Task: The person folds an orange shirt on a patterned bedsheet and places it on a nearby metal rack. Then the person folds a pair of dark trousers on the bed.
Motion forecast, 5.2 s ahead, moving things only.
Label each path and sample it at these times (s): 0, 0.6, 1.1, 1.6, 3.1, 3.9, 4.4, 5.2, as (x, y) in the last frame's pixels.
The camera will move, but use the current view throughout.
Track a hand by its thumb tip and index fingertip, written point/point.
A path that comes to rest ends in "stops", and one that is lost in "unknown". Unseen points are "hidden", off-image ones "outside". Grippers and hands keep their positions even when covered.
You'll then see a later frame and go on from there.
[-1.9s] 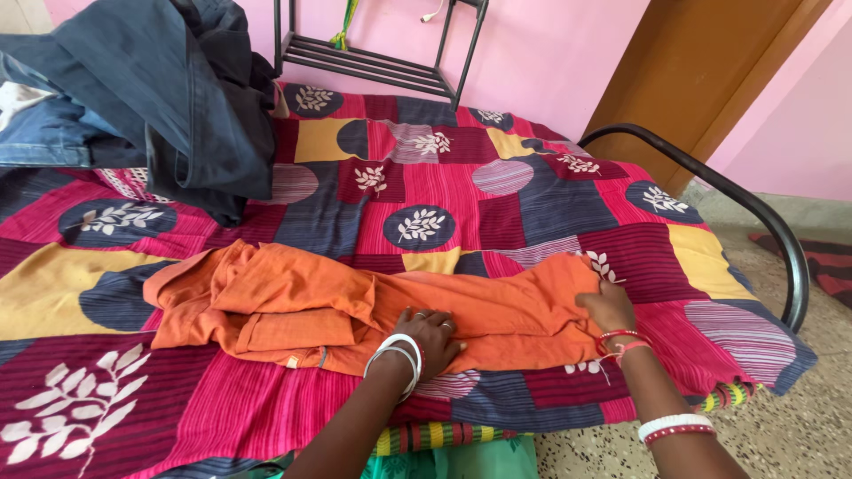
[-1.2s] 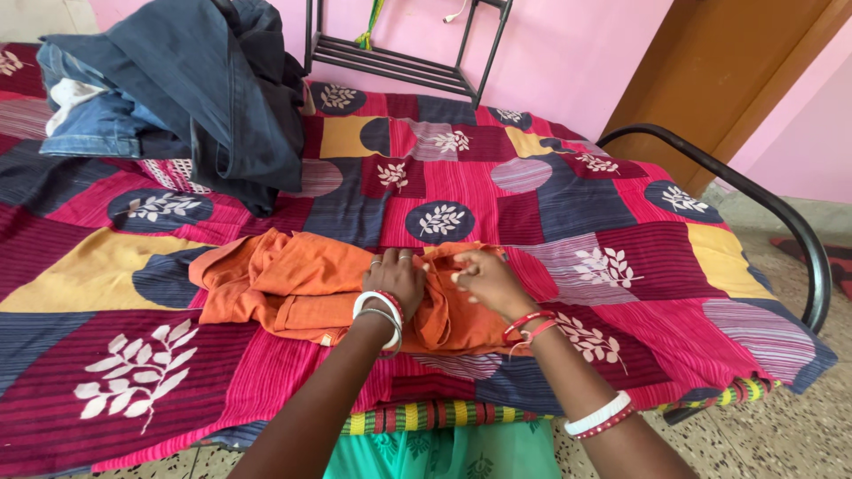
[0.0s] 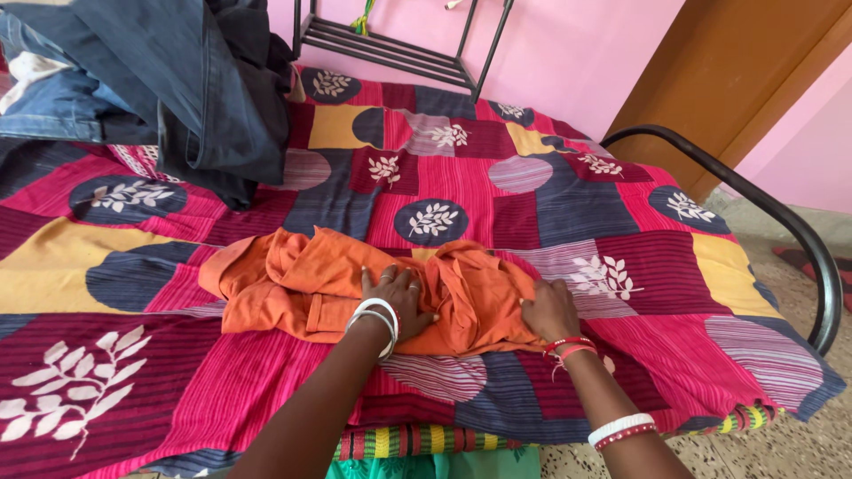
left hand: (434, 318)/(414, 280) (450, 299)/(438, 271) (448, 318)/(427, 278) (449, 317)/(421, 259) (437, 326)/(438, 288) (444, 328)/(447, 316) (464, 310)/(467, 288) (473, 316)/(474, 300)
right hand: (524, 300)/(536, 285) (451, 313)/(445, 307) (484, 269)/(495, 273) (450, 301)/(437, 278) (448, 322)/(447, 294) (478, 332)/(483, 325) (486, 314)/(486, 306) (486, 317)/(485, 312)

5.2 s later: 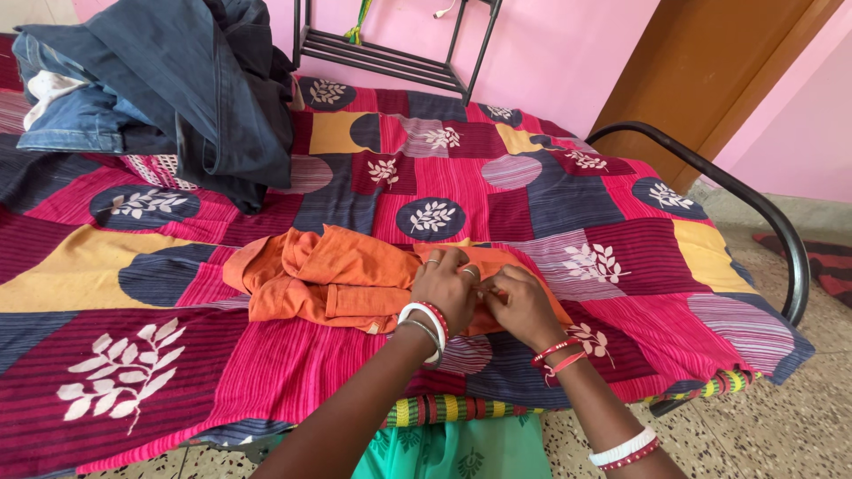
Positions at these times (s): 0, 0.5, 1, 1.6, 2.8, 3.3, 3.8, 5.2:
orange polo shirt: (389, 282) (390, 278) (392, 281) (398, 284) (422, 287) (467, 276) (487, 266) (420, 294)
left hand: (475, 293)/(475, 279) (472, 310)/(469, 268) (455, 349)/(442, 322) (379, 298)/(365, 269) (320, 271)/(294, 274) (406, 255)/(405, 239) (439, 273)/(430, 256) (392, 299)/(369, 312)
right hand: (486, 294)/(485, 289) (489, 293)/(489, 288) (491, 338)/(472, 329) (440, 302)/(437, 291) (353, 314)/(355, 283) (412, 243)/(407, 245) (523, 249)/(530, 256) (472, 263)/(487, 237)

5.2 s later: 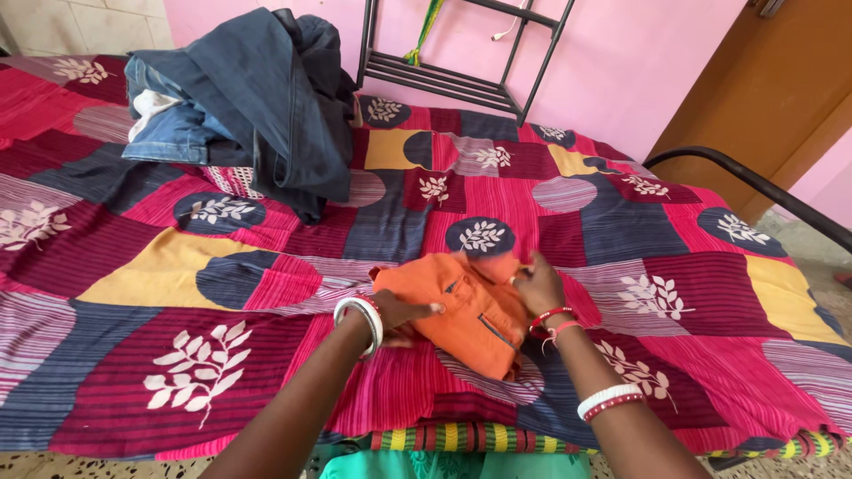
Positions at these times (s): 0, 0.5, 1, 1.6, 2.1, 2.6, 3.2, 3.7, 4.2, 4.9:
orange polo shirt: (459, 306) (457, 309) (462, 296) (440, 296) (458, 297) stops
left hand: (434, 309)/(410, 320) (409, 269)/(386, 279) (408, 288)/(402, 299) (401, 298)/(408, 295) (401, 295)/(403, 286) (402, 324)/(416, 303) (412, 262)/(401, 274) (415, 279)/(405, 282) (406, 279)/(400, 292) (423, 280)/(402, 262)
right hand: (513, 279)/(529, 253) (500, 305)/(507, 314) (508, 293)/(514, 270) (438, 285)/(438, 277) (413, 281)/(418, 271) (428, 271)/(431, 271) (498, 271)/(494, 266) (504, 285)/(507, 296) (509, 292)/(510, 286) (498, 294)/(496, 288)

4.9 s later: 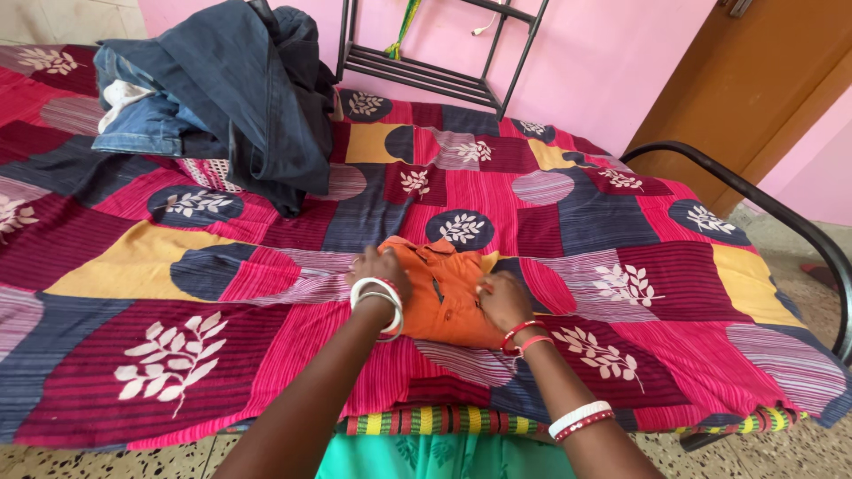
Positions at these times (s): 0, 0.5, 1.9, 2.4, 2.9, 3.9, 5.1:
orange polo shirt: (439, 293) (437, 293) (471, 204) (483, 181) (490, 161) outside outside
left hand: (405, 275)/(385, 258) (395, 270)/(366, 279) (432, 198)/(423, 200) (440, 172)/(439, 175) (447, 152)/(443, 160) outside outside
right hand: (481, 289)/(480, 283) (478, 290)/(485, 300) (499, 221)/(519, 232) (502, 198)/(519, 196) (507, 184)/(523, 180) (535, 16)/(561, 17) outside

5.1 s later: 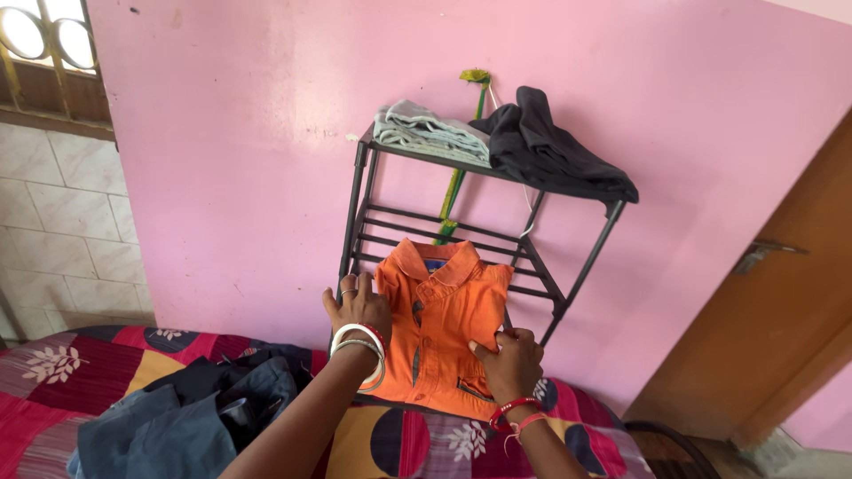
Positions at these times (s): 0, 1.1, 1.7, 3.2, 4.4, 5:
orange polo shirt: (442, 326) (428, 257) (429, 251) (416, 227) (425, 222) (425, 222)
left hand: (378, 312)/(378, 314) (386, 232)/(379, 221) (398, 234)/(386, 225) (405, 275)/(393, 244) (282, 476)/(276, 446) outside
right hand: (470, 348)/(494, 344) (453, 259)/(472, 267) (454, 243)/(466, 258) (439, 266)/(453, 246) (350, 458)/(368, 426) outside

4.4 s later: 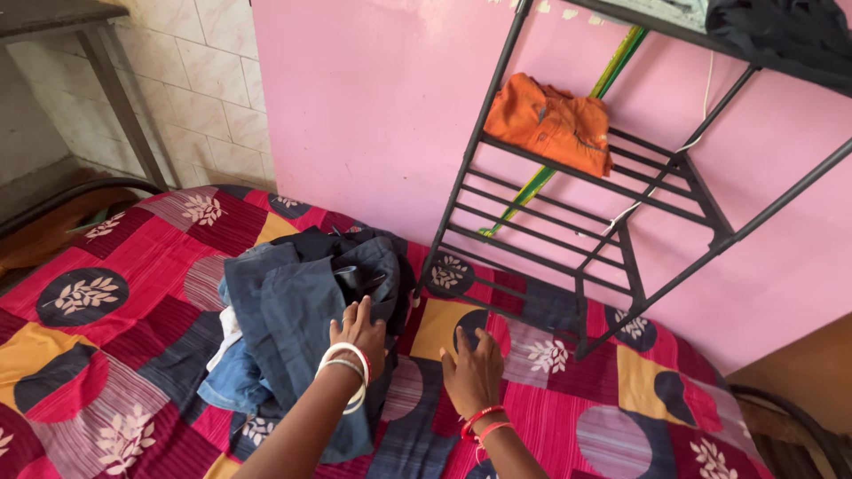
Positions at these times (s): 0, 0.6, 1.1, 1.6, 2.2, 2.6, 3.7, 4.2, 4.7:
dark blue-grey trousers: (306, 326) (306, 326) (306, 326) (306, 326) (306, 326) (324, 330) (373, 478) outside outside
left hand: (382, 353)/(378, 326) (333, 401)/(332, 374) (340, 400)/(337, 370) (364, 406)/(352, 364) (366, 397)/(350, 365) (366, 391)/(353, 365) outside outside outside
right hand: (442, 352)/(461, 328) (391, 402)/(411, 378) (386, 403)/(403, 377) (387, 401)/(398, 378) (377, 379)/(388, 377) (382, 376)/(389, 375) outside outside outside

